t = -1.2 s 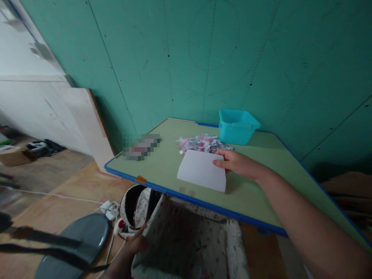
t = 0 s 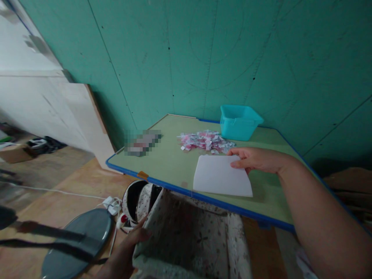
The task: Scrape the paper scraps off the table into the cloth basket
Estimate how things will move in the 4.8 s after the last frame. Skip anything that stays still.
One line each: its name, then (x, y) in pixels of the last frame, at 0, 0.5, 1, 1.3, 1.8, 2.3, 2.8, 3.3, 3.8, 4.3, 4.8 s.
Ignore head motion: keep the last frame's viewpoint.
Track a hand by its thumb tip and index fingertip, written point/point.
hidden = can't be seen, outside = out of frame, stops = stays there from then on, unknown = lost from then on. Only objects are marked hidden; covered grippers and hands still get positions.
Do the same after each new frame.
white paper sheet: (222, 175) (221, 176) (214, 171) (212, 173) (211, 176) (211, 175) (230, 128) (229, 146) (240, 147) (231, 147) (231, 147)
left hand: (152, 232)/(158, 216) (148, 233)/(152, 219) (148, 232)/(152, 218) (149, 232)/(153, 215) (149, 232)/(151, 215) (148, 232)/(151, 218) (145, 237)/(147, 228) (148, 237)/(148, 232) (152, 236)/(151, 228) (154, 236)/(154, 228) (151, 235)/(149, 227)
right hand: (232, 167)/(225, 162) (231, 167)/(224, 161) (225, 164)/(221, 159) (224, 166)/(221, 162) (223, 167)/(219, 163) (223, 168)/(219, 163) (245, 127)/(244, 123) (237, 134)/(235, 135) (245, 135)/(243, 137) (238, 134)/(236, 135) (237, 135)/(236, 136)

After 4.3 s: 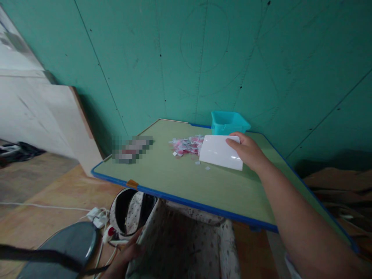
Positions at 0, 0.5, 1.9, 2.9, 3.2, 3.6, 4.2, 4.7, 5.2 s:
white paper sheet: (221, 152) (221, 152) (231, 153) (201, 159) (198, 160) (188, 168) (185, 173) (183, 176) (182, 179)
patterned cloth basket: (185, 243) (185, 245) (186, 245) (185, 244) (177, 245) (176, 246) (173, 246) (166, 244) (170, 244)
left hand: (144, 249)/(144, 240) (140, 248)/(139, 239) (143, 251)/(145, 239) (143, 248)/(140, 234) (134, 245)/(137, 226) (132, 251)/(135, 228) (127, 250)/(132, 227) (122, 246)/(133, 224) (125, 239)/(135, 220)
right hand: (227, 140)/(226, 141) (226, 141)/(225, 141) (236, 140)/(235, 141) (211, 150)/(211, 150) (206, 152)/(206, 153) (197, 159)/(197, 159) (194, 164)/(196, 167) (192, 166)/(195, 168) (191, 169)/(193, 172)

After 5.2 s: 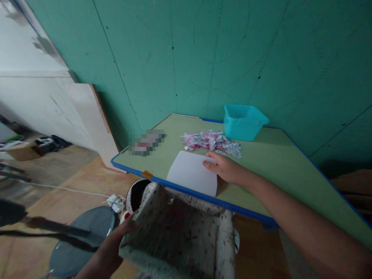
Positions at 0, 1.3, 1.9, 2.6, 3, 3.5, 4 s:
white paper sheet: (194, 172) (228, 146) (226, 146) (224, 144) (220, 148) (219, 150) (215, 155)
patterned cloth basket: (181, 232) (188, 235) (190, 234) (190, 231) (188, 231) (192, 230) (189, 231)
left hand: (141, 224)/(149, 207) (148, 230)/(150, 213) (151, 234)/(152, 213) (150, 225)/(152, 212) (144, 221)/(147, 211) (147, 232)/(144, 212) (142, 222)/(146, 210)
right hand: (204, 163)/(205, 166) (236, 135)/(238, 137) (235, 136)/(236, 137) (233, 137)/(233, 139) (230, 139)/(229, 141) (229, 141)/(228, 143) (224, 147)/(224, 149)

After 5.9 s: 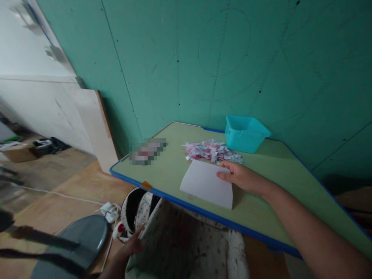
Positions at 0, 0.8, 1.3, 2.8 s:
white paper sheet: (208, 183) (211, 184) (208, 185) (202, 190)
right hand: (217, 175)/(218, 175) (219, 177)/(218, 175) (216, 177)/(215, 176) (213, 181)/(211, 180)

